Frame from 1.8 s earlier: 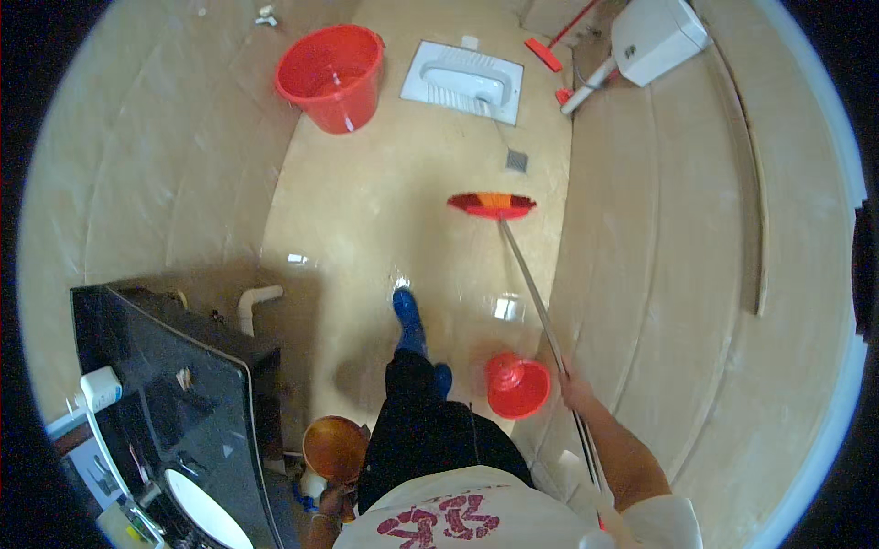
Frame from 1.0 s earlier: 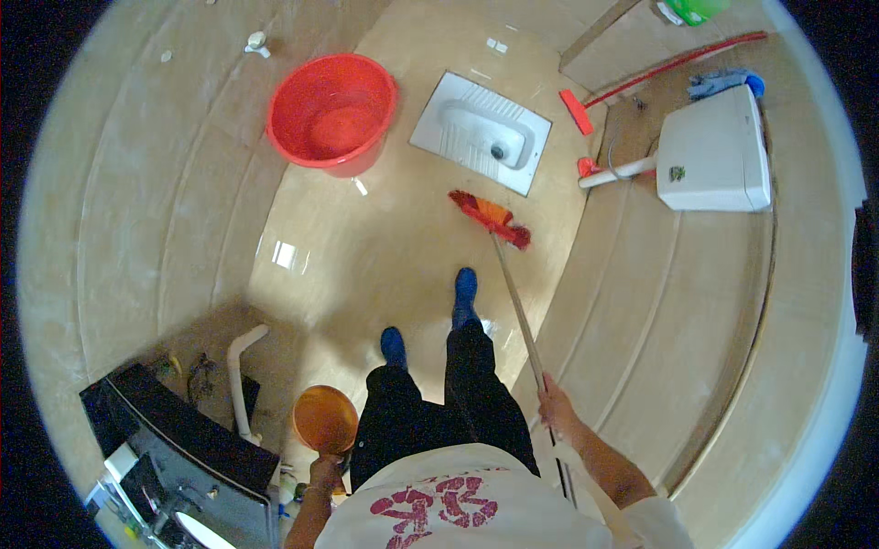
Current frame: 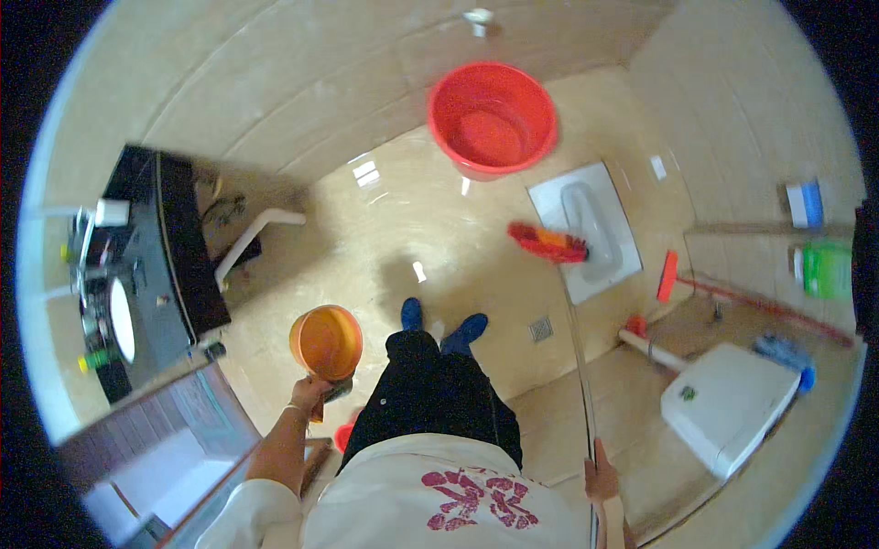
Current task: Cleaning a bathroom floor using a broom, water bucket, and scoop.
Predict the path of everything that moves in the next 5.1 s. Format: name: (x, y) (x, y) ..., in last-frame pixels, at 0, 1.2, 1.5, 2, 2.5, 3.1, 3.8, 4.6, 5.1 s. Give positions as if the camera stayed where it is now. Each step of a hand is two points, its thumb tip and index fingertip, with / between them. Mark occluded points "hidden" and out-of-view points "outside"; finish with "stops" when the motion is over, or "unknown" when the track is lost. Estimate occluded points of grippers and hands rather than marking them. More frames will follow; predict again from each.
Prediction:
red broom with metal handle: (578, 350) (400, 70) (384, 109) stops
orange water scoop: (327, 343) (344, 322) (340, 293) (378, 204) (504, 122) (489, 139) (457, 156) (397, 190) (475, 106)
grey cleaning rag: (338, 390) (376, 351) (375, 325) (419, 263) (460, 207) (439, 217) (397, 183) (394, 226) (383, 218)
left hand: (326, 385)/(325, 383) (365, 352)/(369, 350) (362, 318)/(372, 320) (407, 213)/(424, 221) (458, 211)/(457, 221) (448, 224)/(459, 231) (410, 185)/(409, 190) (414, 230)/(415, 228) (390, 215)/(386, 219)
right hand: (588, 463)/(599, 442) (329, 35)/(332, 33) (350, 174)/(350, 167) (423, 225)/(421, 232) (529, 146)/(531, 144) (523, 151)/(527, 154) (507, 168)/(506, 166) (448, 205)/(432, 180) (504, 142)/(506, 134)

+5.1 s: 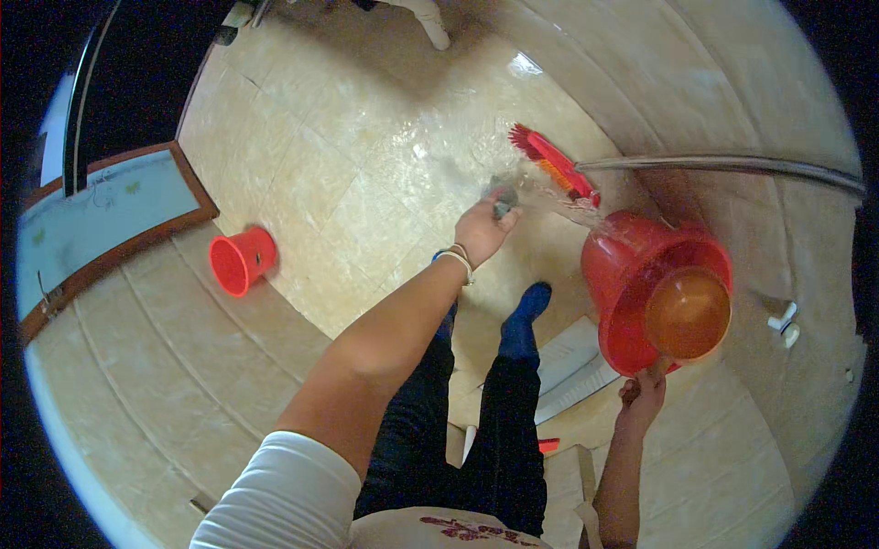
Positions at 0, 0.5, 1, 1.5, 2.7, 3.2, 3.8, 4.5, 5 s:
orange water scoop: (685, 316) (594, 296) (665, 286) (617, 270) (396, 29) (394, 95) (212, 161) (198, 150) (174, 124)
grey cleaning rag: (503, 198) (434, 239) (418, 249) (334, 288) (331, 308) (311, 301) (214, 221) (199, 149) (195, 113)
left hand: (512, 213)/(503, 200) (419, 254)/(415, 245) (392, 262)/(389, 253) (322, 305)/(322, 294) (336, 332)/(333, 321) (312, 320)/(307, 308) (214, 233)/(224, 229) (197, 159)/(205, 158) (178, 128)/(189, 123)
right hand: (642, 369)/(651, 361) (574, 305)/(571, 307) (643, 347)/(641, 347) (621, 355)/(618, 329) (413, 19)/(412, 23) (405, 108)/(406, 111) (218, 192)/(223, 197) (211, 127)/(224, 122) (299, 30)/(311, 18)

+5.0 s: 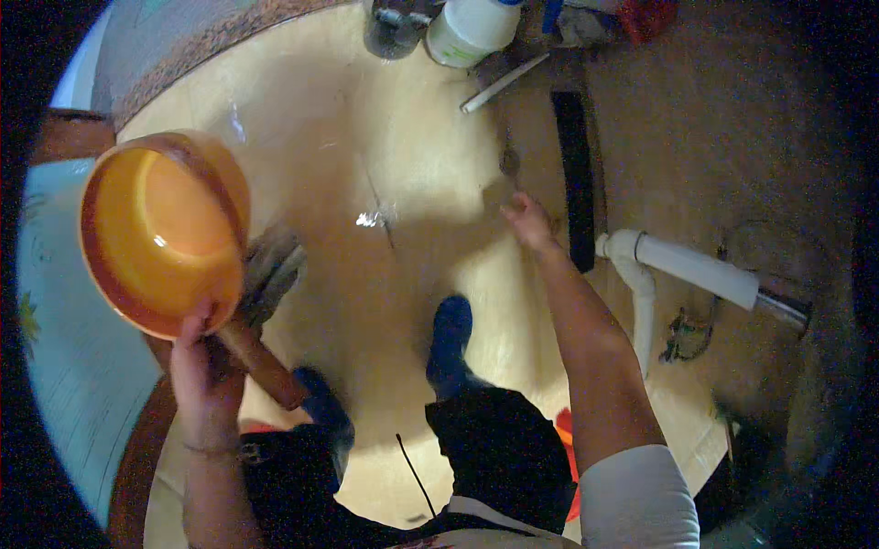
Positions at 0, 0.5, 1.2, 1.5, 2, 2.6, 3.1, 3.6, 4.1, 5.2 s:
orange water scoop: (168, 236) (128, 175) (132, 186) (139, 173) (158, 163) stops
grey cleaning rag: (271, 274) (231, 220) (235, 225) (242, 219) (254, 216) (253, 215) (256, 220) (251, 219) (244, 221) (253, 216)
long black tile strip: (575, 178) (575, 178) (575, 178) (575, 175) (579, 186) (549, 203) (516, 217) (518, 233) (523, 240) (545, 211)
left hand: (205, 300)/(225, 272) (153, 234)/(176, 212) (155, 248)/(178, 228) (164, 243)/(186, 223) (174, 240)/(194, 225) (171, 233)/(193, 224) (171, 234)/(189, 219) (175, 229)/(196, 215) (165, 238)/(186, 228) (171, 230)/(186, 217)
right hand: (502, 206)/(518, 194) (498, 170)/(520, 152) (608, 48)/(605, 48) (567, 190)/(582, 194) (567, 221)/(592, 224) (527, 217)/(565, 220) (506, 253)/(533, 230) (527, 264)/(507, 263) (511, 275)/(512, 267) (541, 230)/(540, 227)

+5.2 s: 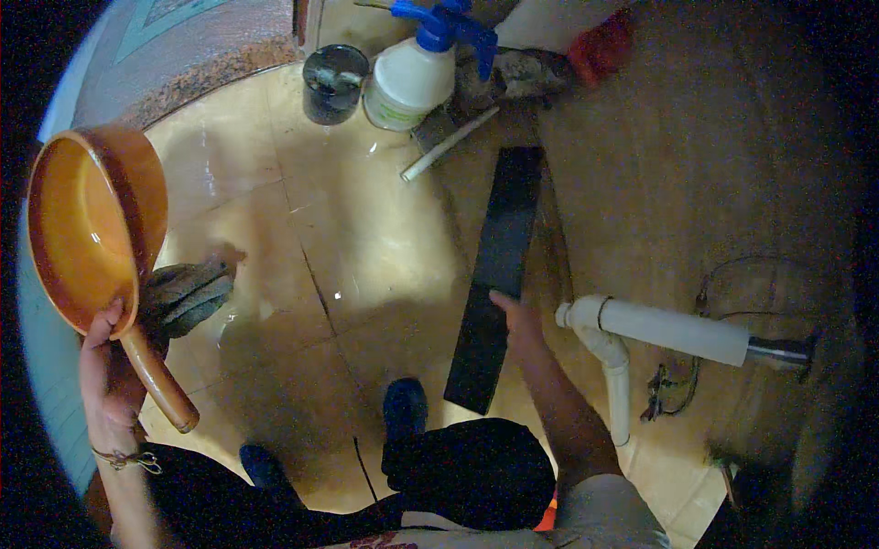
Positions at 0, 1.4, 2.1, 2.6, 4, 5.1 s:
orange water scoop: (99, 231) (76, 297) (77, 301) (79, 289) (80, 312) (84, 306)
grey cleaning rag: (188, 295) (170, 323) (170, 326) (173, 320) (163, 334) (169, 327)
long black tile strip: (497, 274) (576, 62) (557, 54) hidden (551, 72) (571, 69)
left hand: (111, 302)/(127, 290) (106, 360)/(119, 338) (104, 368)/(115, 349) (105, 357)/(116, 335) (103, 371)/(116, 353) (105, 369)/(117, 346)
right hand: (495, 295)/(495, 292) (601, 74)/(576, 71) (593, 71)/(565, 66) unknown

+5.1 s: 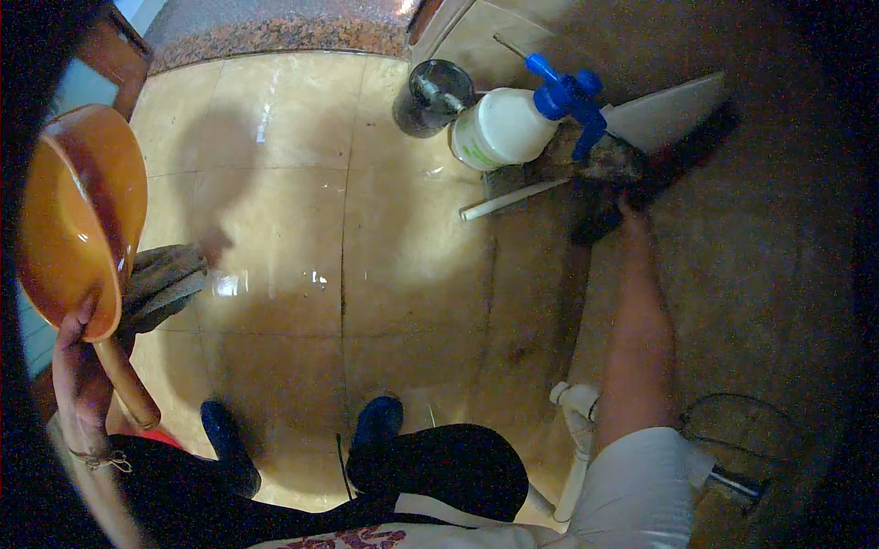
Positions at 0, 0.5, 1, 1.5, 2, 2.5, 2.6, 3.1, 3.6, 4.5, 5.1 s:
orange water scoop: (82, 226) (78, 219) (83, 211) (81, 196) (72, 201) (68, 210) (71, 208) (65, 229) (59, 240) (53, 211) (40, 239)
grey cleaning rag: (165, 284) (162, 286) (164, 276) (162, 271) (152, 269) (147, 274) (151, 273) (143, 285) (146, 290) (133, 281) (117, 298)
long black tile strip: (659, 170) (660, 177) (660, 177) (660, 177) (660, 177) (660, 177) (660, 177) (648, 173) (652, 178) (670, 187) (670, 187)
short white stick: (512, 198) (524, 200) (570, 193) (538, 182) stops
left hand: (85, 303)/(105, 280) (80, 297)/(100, 281) (81, 292)/(100, 276) (75, 284)/(98, 263) (71, 282)/(90, 263) (66, 294)/(85, 274) (67, 296)/(86, 276) (64, 313)/(84, 293) (72, 316)/(89, 295) (74, 285)/(89, 263) (59, 308)/(77, 285)
right hand: (620, 194)/(628, 187) (468, 226)/(478, 204) (524, 206)/(549, 188) (470, 219)/(486, 193) (484, 218)/(506, 196) (505, 214)/(526, 201) (511, 212)/(531, 202) (609, 189)/(633, 186) (631, 203)/(647, 205) (394, 273)/(398, 265) (400, 126)/(430, 107)

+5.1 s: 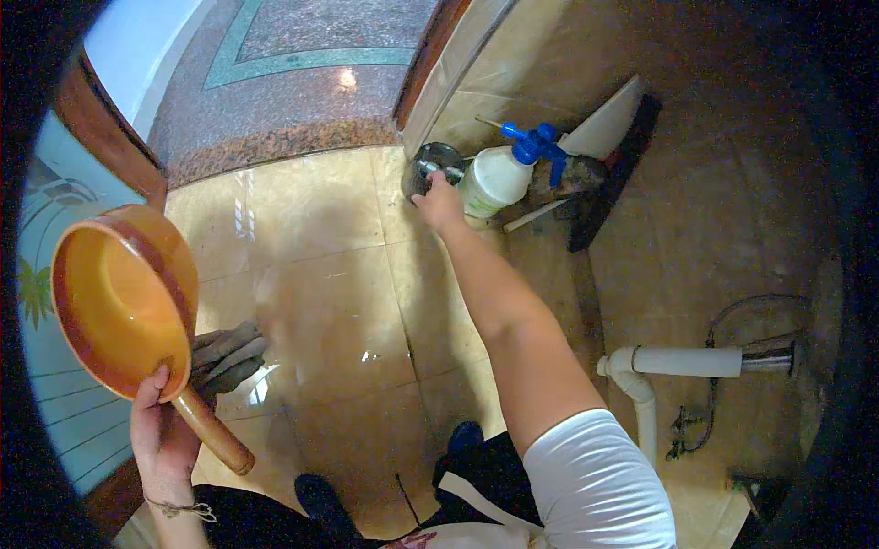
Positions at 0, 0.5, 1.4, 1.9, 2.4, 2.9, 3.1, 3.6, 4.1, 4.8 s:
orange water scoop: (126, 305) (156, 274) (199, 261) (234, 301) (317, 443) (276, 536) (227, 536) hidden outside hidden
grey cleaning rag: (227, 357) (252, 335) (295, 327) (333, 353) (349, 482) outside outside outside outside outside
dark cylindrical cup: (431, 170) (495, 257) (562, 216) (569, 213) (569, 213) (569, 213) hidden hidden hidden hidden
left hand: (159, 367)/(174, 351) (185, 345)/(197, 330) (228, 329)/(232, 316) (267, 370)/(279, 354) (316, 486)/(328, 479) outside outside outside outside unknown
right hand: (417, 197)/(434, 177) (512, 268)/(517, 264) (550, 237)/(574, 224) (415, 365)/(414, 363) (395, 471)/(389, 474) outside outside outside outside unknown

